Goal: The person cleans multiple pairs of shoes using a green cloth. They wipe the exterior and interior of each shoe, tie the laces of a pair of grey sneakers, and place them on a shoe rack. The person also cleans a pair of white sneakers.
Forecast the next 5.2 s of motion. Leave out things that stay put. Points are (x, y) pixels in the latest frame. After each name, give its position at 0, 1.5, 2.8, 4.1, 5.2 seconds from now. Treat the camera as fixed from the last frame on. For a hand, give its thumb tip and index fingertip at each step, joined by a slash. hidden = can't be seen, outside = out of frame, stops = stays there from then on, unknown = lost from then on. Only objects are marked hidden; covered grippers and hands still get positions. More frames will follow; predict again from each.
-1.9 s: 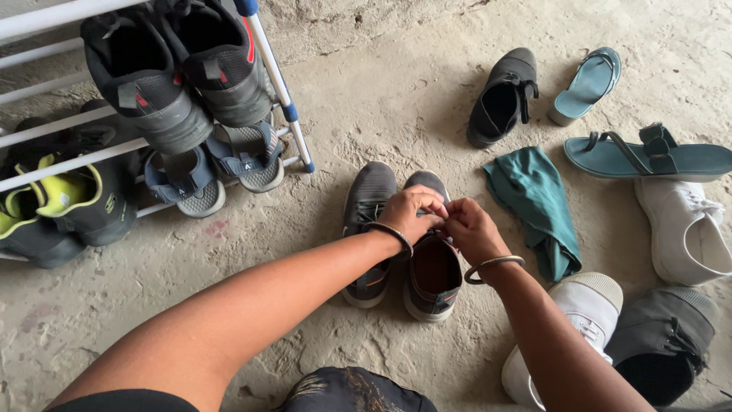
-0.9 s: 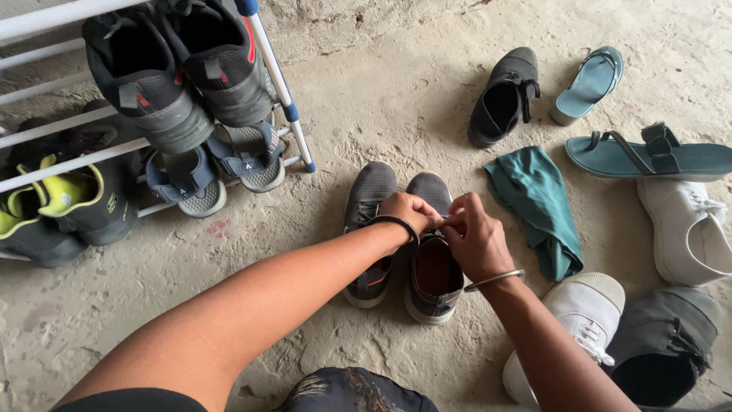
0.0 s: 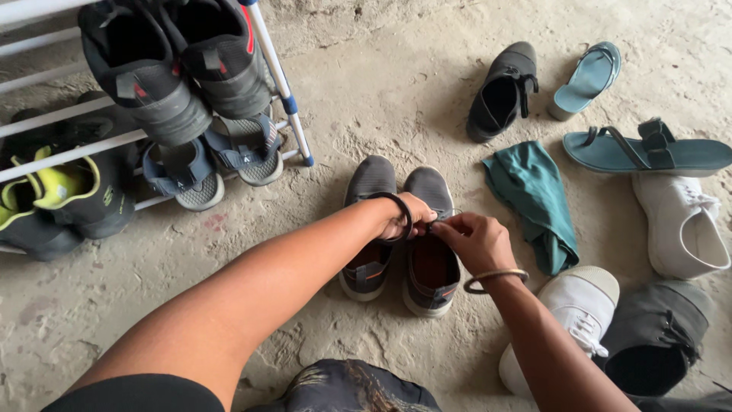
grey sneaker with orange trim: (430, 243) (419, 246) (399, 233) stops
left hand: (436, 218)/(434, 224) (372, 215)/(373, 197) (376, 209)/(380, 212) (372, 217)/(366, 212) (387, 221)/(383, 222)
right hand: (439, 229)/(449, 228) (435, 255)/(453, 232) (387, 210)/(398, 196) (391, 229)/(401, 229) (392, 208)/(396, 203)

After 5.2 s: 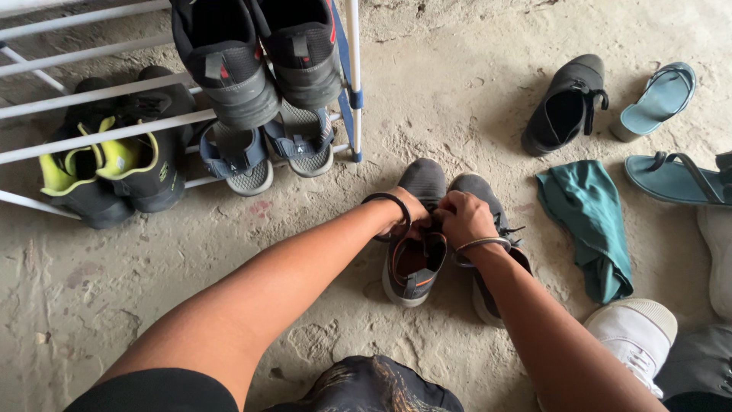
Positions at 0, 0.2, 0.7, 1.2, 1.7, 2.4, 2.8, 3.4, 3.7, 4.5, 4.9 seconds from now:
grey sneaker with orange trim: (416, 235) (416, 235) (415, 235) (416, 233) (415, 234) (413, 231) (431, 237) (444, 240) (432, 234) (430, 201) (402, 198)
grey sneaker with orange trim: (489, 246) (489, 246) (489, 246) (489, 246) (489, 246) (489, 246) (491, 246) (515, 256) (526, 256) (528, 219) (495, 234)
left hand: (430, 223)/(425, 224) (429, 223)/(425, 221) (430, 222)/(424, 224) (426, 218)/(423, 218) (422, 215)/(422, 216) (414, 208)/(408, 203) (395, 232)/(384, 227) (460, 281)/(422, 287) (438, 267)/(424, 260) (402, 208)/(395, 209) (398, 212)/(387, 212)
right hand: (439, 211)/(444, 206) (442, 206)/(447, 201) (422, 231)/(432, 228) (447, 223)/(457, 217) (411, 237)/(439, 238) (420, 243)/(436, 233) (471, 285)/(451, 273) (498, 303)/(513, 288) (506, 268)/(508, 257) (534, 219)/(526, 209) (505, 257)/(501, 253)

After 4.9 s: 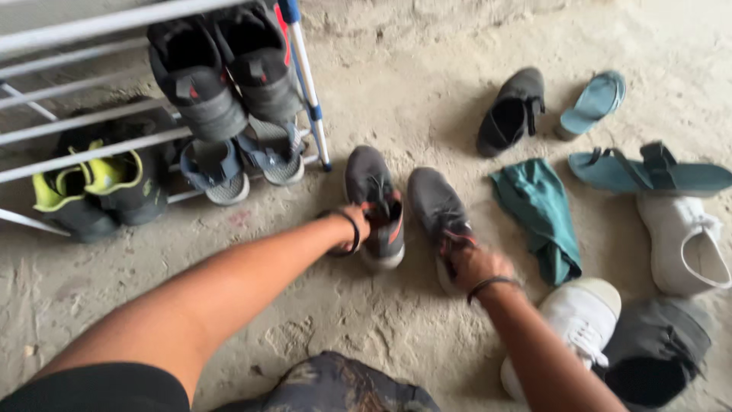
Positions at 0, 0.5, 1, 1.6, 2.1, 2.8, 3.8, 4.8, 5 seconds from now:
grey sneaker with orange trim: (375, 206) (383, 208) (384, 209) (411, 189) (397, 216) (396, 209) (376, 237) (405, 260) (418, 270)
grey sneaker with orange trim: (444, 225) (489, 166) (442, 217) (471, 160) (446, 219) (427, 255) (443, 232) (467, 206) (474, 196)
green cloth: (539, 214) (539, 214) (539, 214) (539, 214) (539, 214) (539, 214) (534, 199) (695, 104) outside
left hand: (372, 219)/(363, 219) (361, 230)/(364, 221) (375, 256)/(382, 242) (374, 232)/(388, 229) (387, 258)/(425, 235) (397, 276)/(398, 262) (426, 219)/(413, 206) (431, 177)/(417, 196) (439, 166)/(433, 186)
right hand: (467, 253)/(465, 250) (497, 195)/(500, 192) (434, 268)/(435, 248) (468, 231)/(473, 229) (435, 265)/(435, 252) (445, 258)/(440, 245) (518, 233)/(540, 204) outside outside

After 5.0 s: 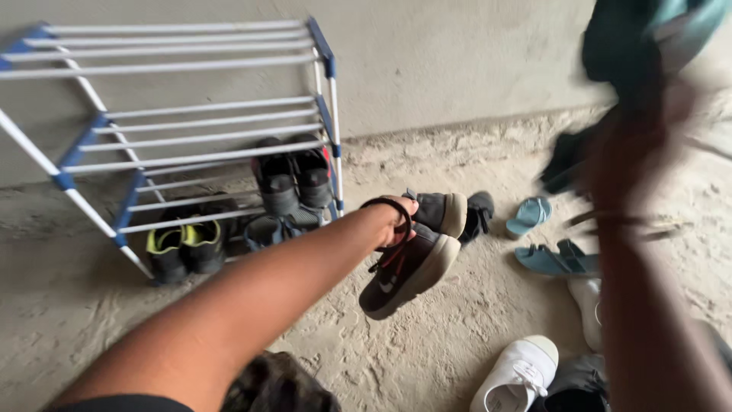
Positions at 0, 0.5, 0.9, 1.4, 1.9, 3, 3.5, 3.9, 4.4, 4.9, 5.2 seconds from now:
grey sneaker with orange trim: (406, 272) (384, 218) (388, 215) (354, 209) (382, 212) (370, 227) (341, 224) (305, 213) (176, 254) (121, 188) (116, 160)
grey sneaker with orange trim: (437, 214) (381, 147) (404, 162) (397, 195) (404, 192) (407, 226) (393, 213) (372, 199) (292, 175) (225, 175) (191, 163)
green cloth: (623, 74) (460, 151) (542, 70) (489, 194) (446, 248) (479, 255) (450, 271) stops
left hand: (416, 200)/(413, 214) (366, 137)/(380, 145) (376, 145)/(390, 153) (391, 173)/(383, 182) (398, 189)/(388, 184) (410, 206)/(403, 201) (393, 185)/(380, 175) (346, 158)/(337, 151) (203, 237)/(196, 211) (121, 187)/(113, 167) (118, 164)/(118, 149)
right hand: (584, 139)/(576, 93) (474, 148)/(471, 101) (555, 67)/(579, 35) (496, 171)/(491, 156) (487, 253)/(481, 245) (464, 199)/(473, 174) (377, 215)/(384, 174) (347, 186)/(358, 161) (276, 162)/(274, 140) (226, 163)/(213, 148) (204, 165)/(197, 146)

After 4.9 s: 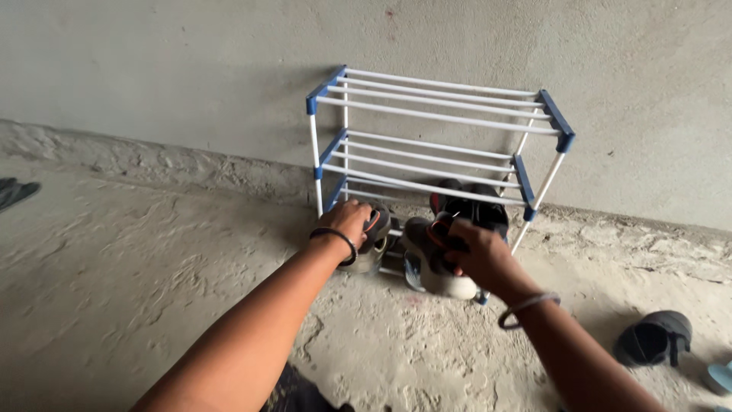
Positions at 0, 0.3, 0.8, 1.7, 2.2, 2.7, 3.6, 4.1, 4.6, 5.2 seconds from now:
grey sneaker with orange trim: (366, 237) (367, 217) (368, 200) (370, 204) (375, 207) (367, 208) (373, 204) (372, 217) stops
grey sneaker with orange trim: (439, 257) (417, 241) (414, 216) (407, 212) (410, 212) (406, 216) stops
left hand: (362, 234)/(364, 218) (362, 214)/(367, 205) (368, 203)/(370, 205) (373, 211)/(376, 211) (375, 237)/(374, 210) (367, 226)/(366, 210) (368, 212)/(375, 207) (411, 228)/(415, 226) (521, 277)/(522, 270) (624, 354)/(622, 345)
right hand: (449, 252)/(442, 236) (427, 243)/(428, 228) (422, 231)/(419, 222) (410, 220)/(413, 214) (409, 233)/(403, 219) (400, 238)/(397, 229) (409, 236)/(406, 220) (471, 243)/(470, 231) (666, 342)/(663, 320) outside

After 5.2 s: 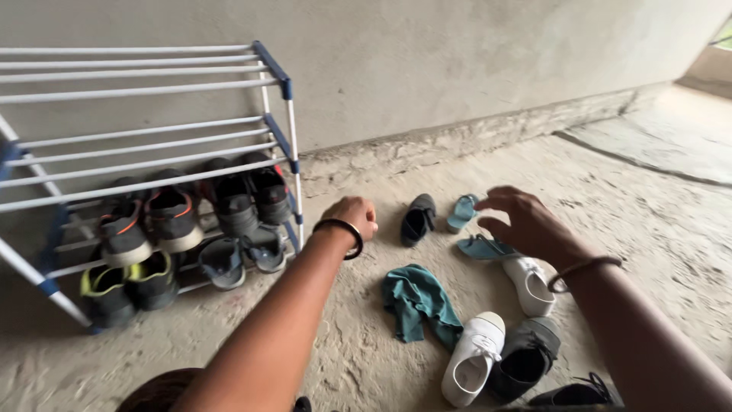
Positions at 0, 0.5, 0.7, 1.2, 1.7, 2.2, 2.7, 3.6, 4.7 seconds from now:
green cloth: (419, 301) (419, 301) (419, 301) (419, 301) (419, 301) (419, 301) (419, 301) (416, 298) (474, 300)
white sneaker: (475, 357) (475, 357) (475, 357) (470, 344) (411, 273) (368, 260) (370, 274) (372, 276) (376, 282)
left hand: (374, 228)/(372, 223) (380, 252)/(378, 249) (375, 257)/(374, 255) (380, 274)/(377, 272) (355, 275)/(353, 273) (328, 279)/(327, 277) (329, 277)/(330, 277) (344, 279)/(345, 275) (338, 284)/(338, 280)
right hand: (480, 225)/(476, 210) (467, 283)/(462, 262) (467, 326)/(458, 294) (478, 350)/(471, 332) (411, 277)/(415, 269) (357, 279)/(359, 263) (365, 311)/(373, 297) (407, 304)/(417, 278) (375, 309)/(378, 302)

